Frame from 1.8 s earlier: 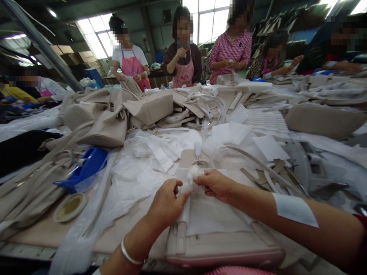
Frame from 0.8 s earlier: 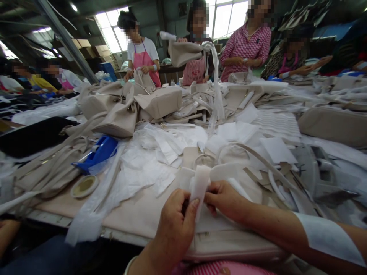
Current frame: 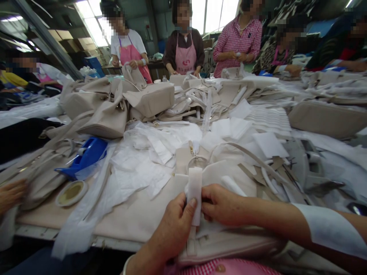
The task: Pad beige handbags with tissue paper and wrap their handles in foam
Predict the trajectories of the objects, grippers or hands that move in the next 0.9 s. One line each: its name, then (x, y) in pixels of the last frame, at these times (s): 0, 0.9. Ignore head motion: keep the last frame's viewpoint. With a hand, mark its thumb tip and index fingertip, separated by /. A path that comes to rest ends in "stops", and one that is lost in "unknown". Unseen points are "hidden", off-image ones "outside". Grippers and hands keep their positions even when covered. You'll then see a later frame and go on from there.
beige handbag: (224, 233) (247, 220)
white foam handle wrap: (195, 192) (203, 192)
left hand: (198, 200)/(200, 207) (205, 206)/(204, 216)
right hand: (204, 208)/(203, 214) (199, 181)/(207, 187)

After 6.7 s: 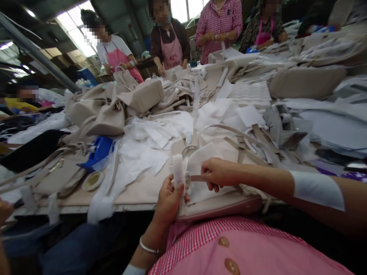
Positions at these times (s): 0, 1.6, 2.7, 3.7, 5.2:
beige handbag: (212, 195) (188, 183) (212, 201) (207, 199) (204, 196)
white foam handle wrap: (178, 172) (179, 177) (188, 179) (180, 190) (181, 192)
left hand: (184, 182)/(180, 175) (184, 193)/(163, 173) (186, 194)/(186, 194) (184, 193)/(186, 200) (187, 196)/(188, 198)
right hand: (203, 179)/(205, 182) (173, 190)/(176, 186) (192, 190)/(191, 194) (181, 187)/(182, 193) (178, 187)/(183, 190)

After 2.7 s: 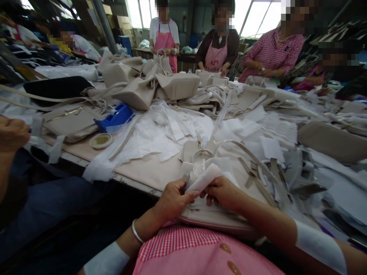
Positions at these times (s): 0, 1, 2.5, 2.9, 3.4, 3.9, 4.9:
beige handbag: (221, 210) (219, 206) (216, 202) (217, 203) (215, 203) (216, 203) (215, 211)
white foam handle wrap: (202, 180) (193, 186) (192, 188) (191, 187) (189, 187) (190, 187) (192, 189)
right hand: (203, 191)/(200, 195) (195, 184)/(195, 189) (191, 182)/(195, 187) (192, 182)/(193, 186) (192, 191)/(196, 193) (191, 184)/(191, 186) (198, 193)/(197, 194)

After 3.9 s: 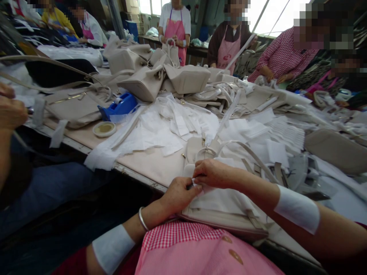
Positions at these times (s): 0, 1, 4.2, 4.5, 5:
beige handbag: (221, 202) (219, 210) (219, 195) (221, 198) (214, 205)
white foam handle wrap: (195, 183) (196, 186) (199, 179) (199, 177) (195, 179)
left hand: (200, 188)/(196, 195) (203, 191)/(200, 196) (200, 182)/(197, 178) (199, 182)/(199, 181) (196, 182)/(196, 187)
right hand: (197, 181)/(196, 183) (202, 191)/(201, 192) (313, 192)/(312, 201) (238, 189)/(230, 185) (198, 181)/(202, 193)

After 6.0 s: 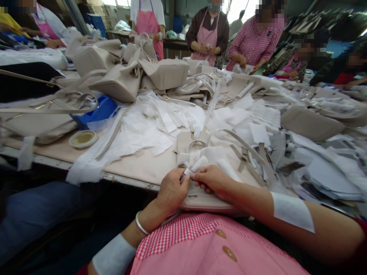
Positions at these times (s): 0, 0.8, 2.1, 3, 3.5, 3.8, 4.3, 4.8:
beige handbag: (208, 195) (208, 194) (219, 187) (234, 188) (222, 188) (219, 188) (226, 189) (221, 191)
white foam handle wrap: (188, 173) (188, 173) (193, 160) (197, 166) (192, 160) (194, 159) (195, 159) (192, 161)
left hand: (188, 176)/(190, 179) (188, 175)/(191, 175) (196, 174)/(192, 172) (200, 170)/(198, 171) (201, 166)/(197, 174) (201, 166)/(199, 174) (202, 165)/(199, 175) (201, 168)/(196, 170)
right hand: (191, 176)/(197, 184) (189, 177)/(196, 182) (228, 167)/(220, 163) (227, 167)/(220, 162) (197, 171)/(201, 174) (197, 171)/(200, 174) (204, 175)/(204, 177) (203, 176)/(199, 170)

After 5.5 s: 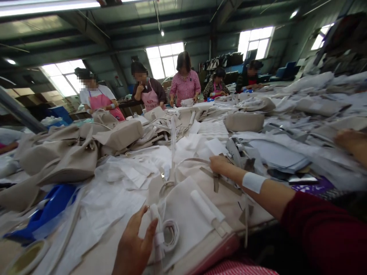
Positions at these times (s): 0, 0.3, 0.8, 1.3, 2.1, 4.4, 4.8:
white foam handle wrap: (157, 225) (159, 231) (163, 244) (168, 261) stops
long beige strap in translucent sleeve: (211, 163) (211, 159) (182, 204) (174, 205) (155, 197) (162, 206) (167, 202)
left hand: (154, 222)/(149, 208) (173, 213)/(171, 203) (188, 195)/(190, 190) (170, 200)/(180, 194) (160, 205)/(165, 201) (177, 242)/(182, 242) (174, 228)/(173, 233)
right hand: (209, 166)/(211, 163) (205, 161)/(203, 156) (182, 169)/(177, 171) (181, 236)/(185, 256) (186, 213)/(184, 237) (176, 231)/(185, 241) (182, 236)/(179, 247)

